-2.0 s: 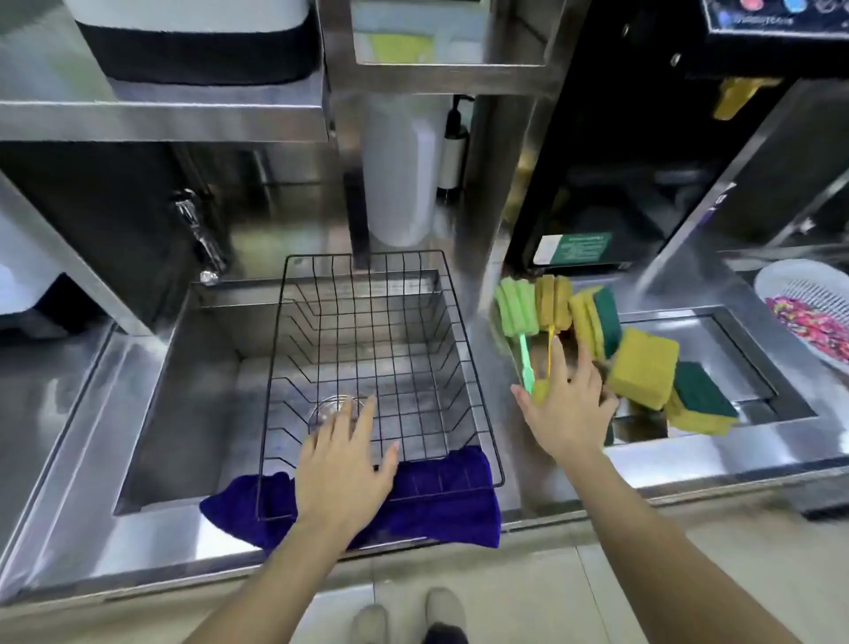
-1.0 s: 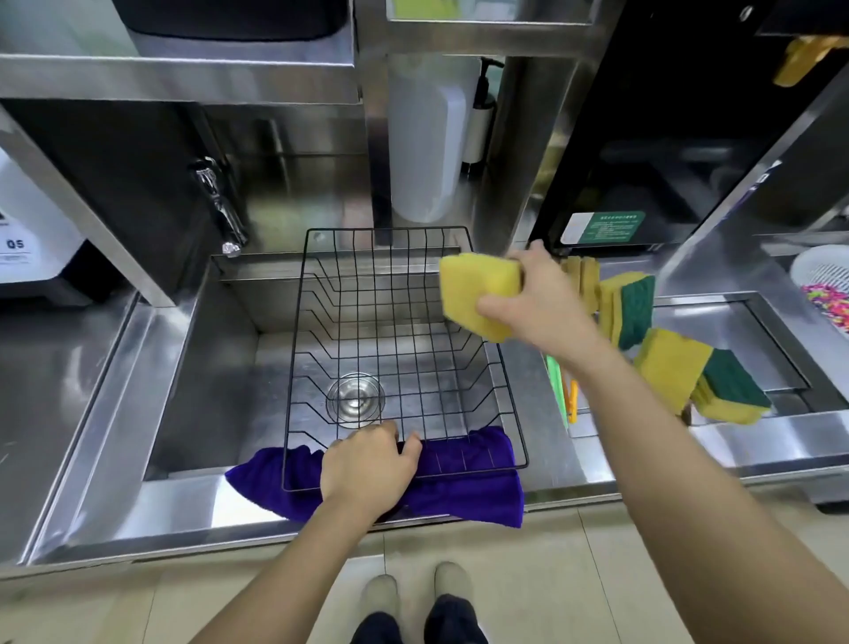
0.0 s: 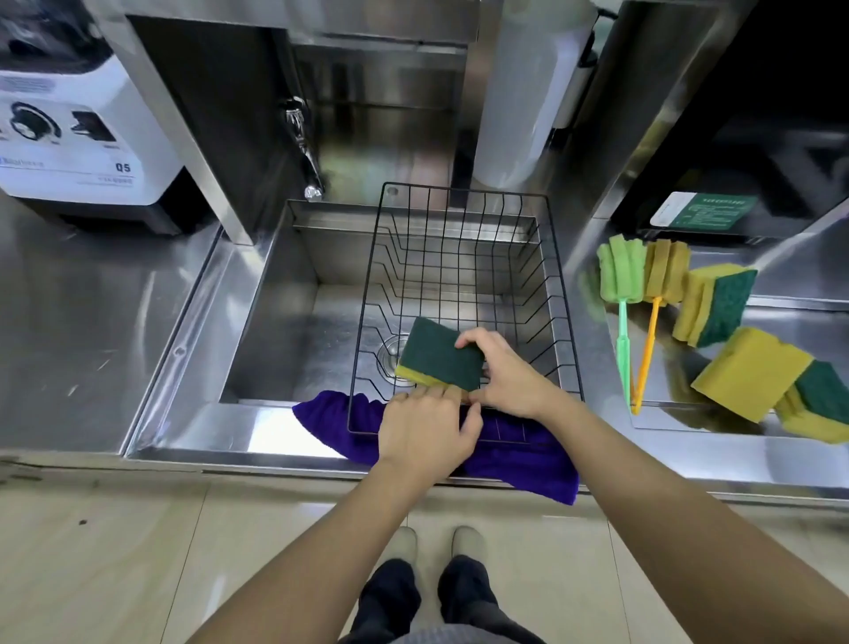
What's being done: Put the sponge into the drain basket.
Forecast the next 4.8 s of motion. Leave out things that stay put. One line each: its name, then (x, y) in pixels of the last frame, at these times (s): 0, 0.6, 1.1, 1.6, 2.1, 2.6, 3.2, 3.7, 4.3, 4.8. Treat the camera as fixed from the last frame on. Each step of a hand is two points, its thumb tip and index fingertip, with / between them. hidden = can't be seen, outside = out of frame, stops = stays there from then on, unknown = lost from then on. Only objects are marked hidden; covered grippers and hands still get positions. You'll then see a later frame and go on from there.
yellow and green sponge: (439, 355) (421, 380) stops
yellow and green sponge: (751, 373) (751, 373) (750, 366) (738, 366) (695, 242) (464, 266) (430, 325) stops
yellow and green sponge: (816, 402) (816, 402) (816, 402) (816, 402) (816, 402) (816, 402) (816, 402) (816, 402) (816, 402) (797, 380)
left hand: (474, 402)/(448, 416) (490, 414)/(454, 426) (579, 430)/(536, 409) (582, 434)/(539, 413) (529, 405)/(491, 415) (468, 391)/(440, 403) (461, 393)/(436, 406) (461, 393)/(436, 408) (560, 427)/(515, 424) (602, 437)/(562, 414)
right hand: (461, 398)/(454, 352) (487, 377)/(461, 349) (741, 340)/(805, 351) (716, 365)/(768, 367) (678, 233)/(714, 230) (474, 287)/(479, 247) (443, 331)/(445, 314) (443, 339)/(453, 344) (550, 304)/(542, 302) (762, 380)/(825, 392)

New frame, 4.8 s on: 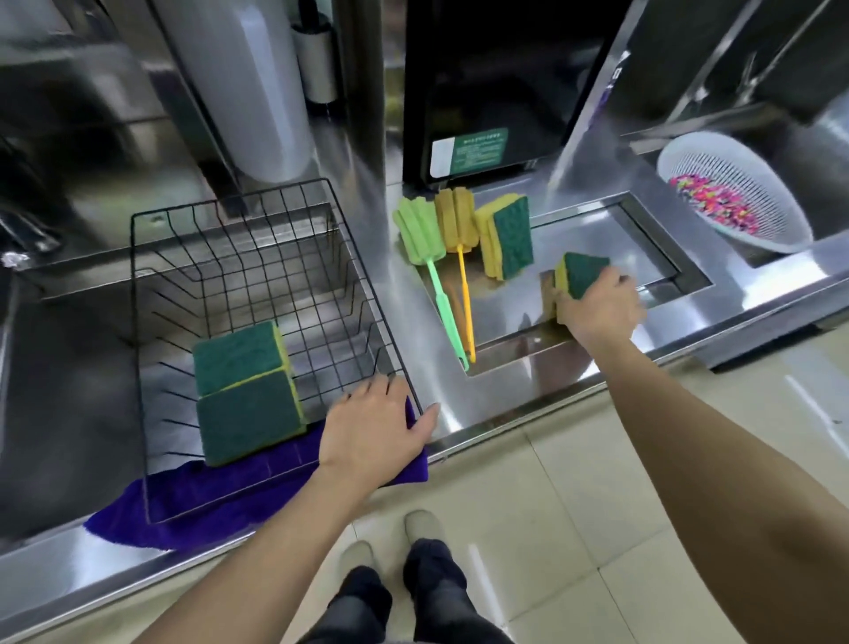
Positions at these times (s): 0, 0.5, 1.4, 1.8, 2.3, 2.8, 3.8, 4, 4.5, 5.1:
yellow and green sponge: (582, 279) (595, 230) (254, 264) (236, 298) (242, 306) (234, 311) stops
yellow and green sponge: (504, 236) (504, 236) (504, 236) (504, 236) (504, 236) (504, 236) (499, 247) (521, 191) (310, 175) (220, 250)
left hand: (435, 400)/(401, 391) (438, 402)/(404, 390) (318, 424)/(289, 443) (315, 425)/(289, 445) (316, 425)/(292, 444) (369, 420)/(336, 434) (432, 397)/(399, 393) (434, 396)/(400, 393) (357, 405)/(324, 418) (340, 413)/(314, 426)
right hand: (559, 288)/(606, 280) (567, 255)/(630, 245) (260, 294)/(254, 240) (258, 315)/(228, 267) (260, 310)/(248, 276) (287, 262)/(287, 249) (521, 248)/(526, 235) (522, 186)/(549, 169) (328, 172)/(359, 147) (252, 249)/(260, 219)

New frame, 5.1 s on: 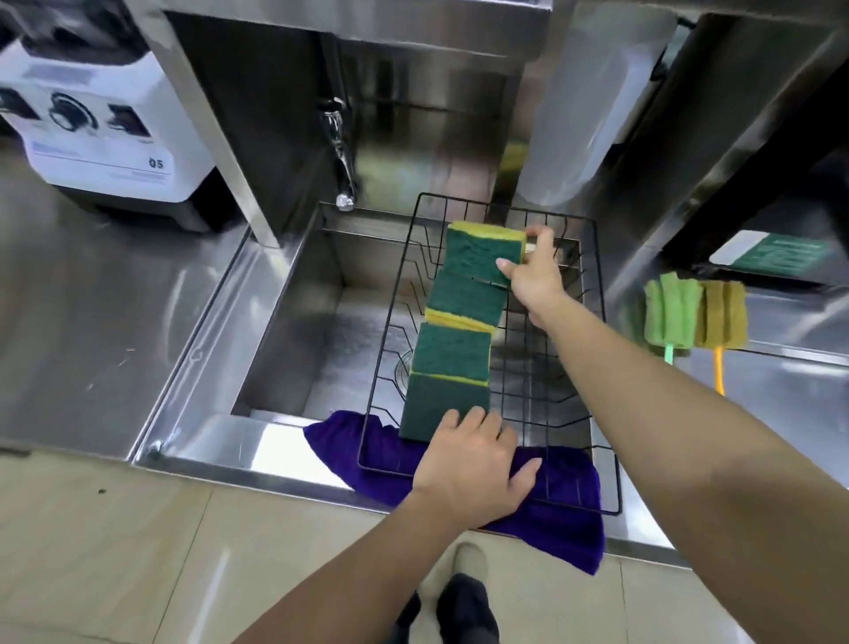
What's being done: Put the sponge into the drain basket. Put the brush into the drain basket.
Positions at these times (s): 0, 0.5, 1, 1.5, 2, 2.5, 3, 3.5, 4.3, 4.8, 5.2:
yellow and green sponge: (483, 254) (461, 258) (457, 264) stops
green sponge brush: (671, 321) (671, 321) (671, 321) (671, 321) (667, 351) (680, 298) (527, 324) (509, 340) (537, 349) stops
yellow sponge brush: (720, 332) (720, 332) (720, 332) (720, 332) (720, 332) (720, 332) (720, 332) (720, 332) (719, 346) (735, 340) (679, 242)
left hand: (535, 456)/(494, 449) (530, 458)/(493, 451) (525, 452)/(491, 451) (518, 456)/(482, 460) (528, 449)/(497, 444) (529, 449)/(500, 444) (528, 460)/(491, 468) (520, 457)/(488, 469) (611, 494)/(565, 456) (609, 498)/(561, 460) (604, 490)/(558, 465)
right hand: (502, 261)/(519, 237) (479, 263)/(489, 244) (480, 281)/(489, 268) (601, 275)/(591, 271) (644, 374)/(652, 377) (665, 306)/(653, 322) (511, 360)/(519, 354) (496, 375)/(500, 386) (718, 363)/(737, 363) (718, 402)/(709, 413) (629, 314)/(665, 280)

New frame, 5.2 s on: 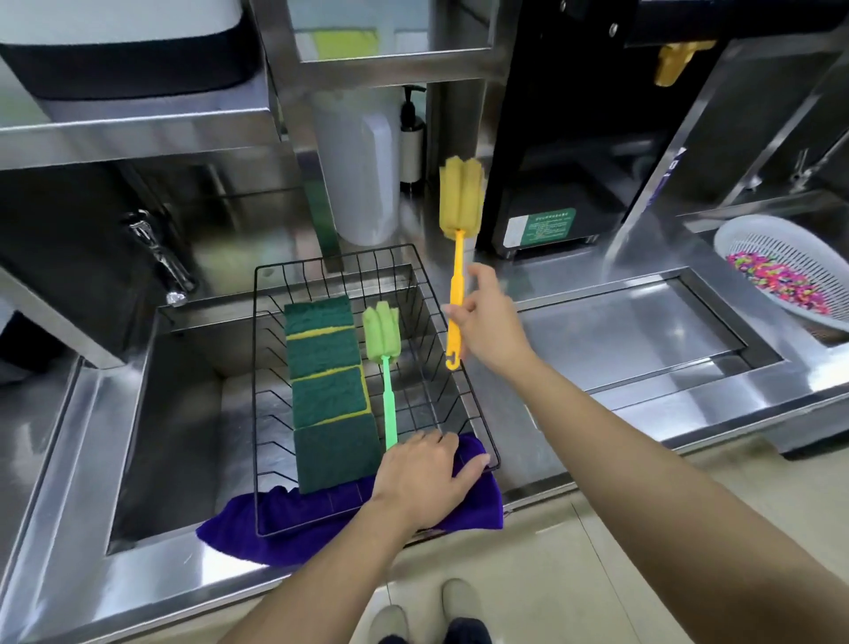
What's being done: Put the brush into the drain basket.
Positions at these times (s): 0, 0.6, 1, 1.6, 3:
yellow sponge brush: (459, 239) (403, 329) (408, 336) (410, 339) (402, 345)
left hand: (484, 452)/(450, 451) (463, 443)/(443, 441) (438, 434)/(417, 442) (436, 429)/(411, 441) (365, 384)/(371, 380)
right hand: (447, 304)/(463, 269) (422, 382)/(424, 365) (427, 395)/(419, 367) (420, 396)/(417, 374) (423, 380)/(418, 372)

